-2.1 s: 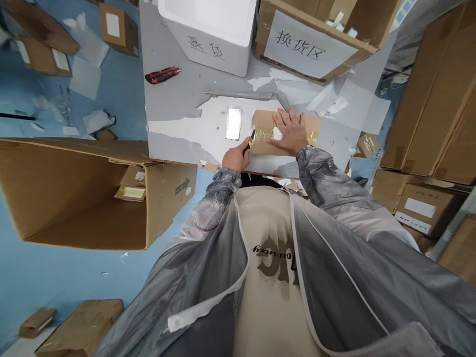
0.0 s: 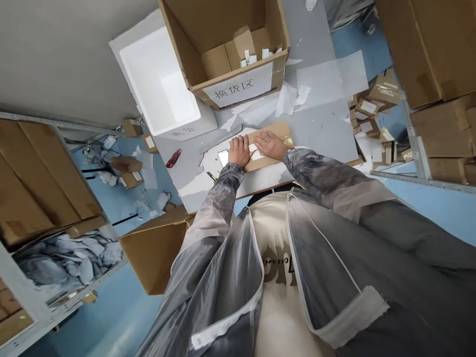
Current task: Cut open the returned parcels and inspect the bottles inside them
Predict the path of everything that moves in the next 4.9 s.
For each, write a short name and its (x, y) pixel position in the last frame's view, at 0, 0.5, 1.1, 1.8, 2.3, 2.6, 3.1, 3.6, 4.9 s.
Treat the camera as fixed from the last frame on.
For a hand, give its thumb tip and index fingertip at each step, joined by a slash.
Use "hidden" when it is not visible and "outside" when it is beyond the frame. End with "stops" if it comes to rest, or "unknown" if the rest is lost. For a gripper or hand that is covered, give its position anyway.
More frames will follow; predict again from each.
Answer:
brown cardboard shipping box: (265, 146) (258, 147) (265, 145) (269, 162) (265, 160) (265, 162) (266, 156) (262, 163) (262, 163)
green and pink product box: hidden hidden hidden (266, 164) (266, 164) (266, 164) (265, 161) (264, 153) (231, 152)
left hand: (254, 150)/(245, 136) (238, 136)/(233, 140) (255, 152)/(256, 130) (251, 149)/(250, 139) (252, 156)/(252, 129) (257, 166)/(251, 166) (265, 169)/(260, 159) (257, 154)/(257, 152) (213, 155)/(194, 134)
right hand: (259, 152)/(251, 144) (263, 152)/(277, 136) (261, 159)/(263, 154) (272, 190)/(273, 187) (276, 156)/(284, 139) (296, 160)/(295, 142) (292, 155)/(290, 144) (287, 138)/(286, 122) (268, 172)/(257, 142)

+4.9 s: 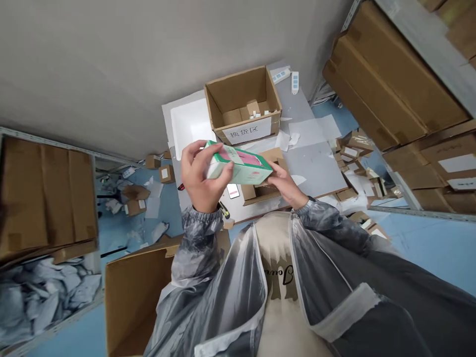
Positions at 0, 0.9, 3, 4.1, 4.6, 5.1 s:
green and pink product box: (239, 166) (185, 162) hidden (248, 188) (255, 187) (244, 189)
white bottle with silver lid: hidden (268, 167) (264, 189) (283, 201) hidden hidden
left hand: (229, 159)/(219, 146) (141, 154)/(139, 146) unknown
right hand: (268, 183)/(260, 161) (285, 170)/(286, 163) (296, 181)/(279, 154) (306, 237)/(315, 173) unknown

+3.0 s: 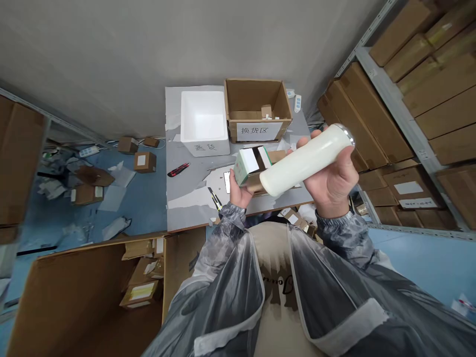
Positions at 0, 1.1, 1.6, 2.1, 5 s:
white bottle with silver lid: (306, 161) (338, 162) hidden hidden (307, 175)
right hand: (350, 146)/(326, 132) (368, 181)/(365, 142) unknown

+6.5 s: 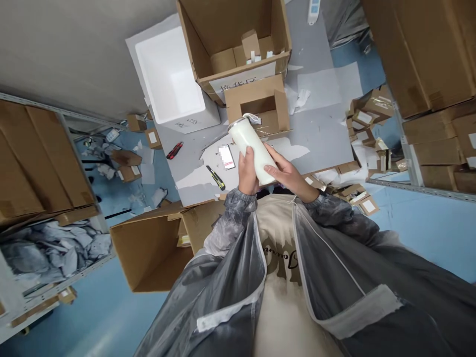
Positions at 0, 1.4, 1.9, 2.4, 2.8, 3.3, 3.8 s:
white bottle with silver lid: (254, 151) (237, 167) (260, 194) (249, 177) (241, 162) (183, 162) (218, 167)
left hand: (247, 146)/(257, 143) (246, 165)/(239, 157) (265, 203)/(258, 178) unknown
right hand: (264, 167)/(257, 142) (264, 169)/(267, 144) (256, 165)/(264, 126) (258, 164)/(261, 143) (258, 162)/(258, 144) (266, 158)/(255, 143) (265, 163)/(256, 146)

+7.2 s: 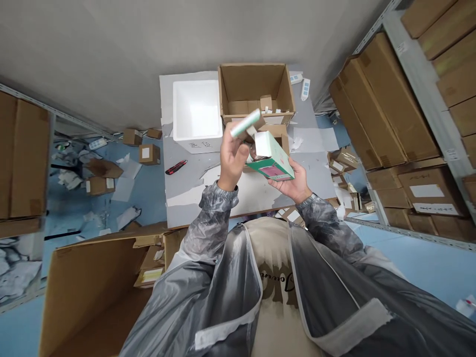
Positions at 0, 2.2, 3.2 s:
green and pink product box: (269, 158) (304, 170) (257, 120)
left hand: (244, 148)/(252, 131) (309, 178)/(298, 157) (256, 123)/(253, 118)
right hand: (284, 158)/(272, 160) (309, 179)/(303, 152) (257, 109)/(255, 111)

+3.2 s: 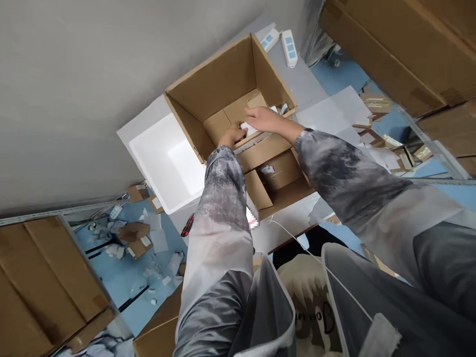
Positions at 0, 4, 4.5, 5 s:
small taped parcel with white label: hidden hidden (230, 282) (208, 322)
right hand: (245, 119)/(242, 120) (231, 280)/(234, 281) (221, 282)/(228, 277) (202, 329)/(209, 302)

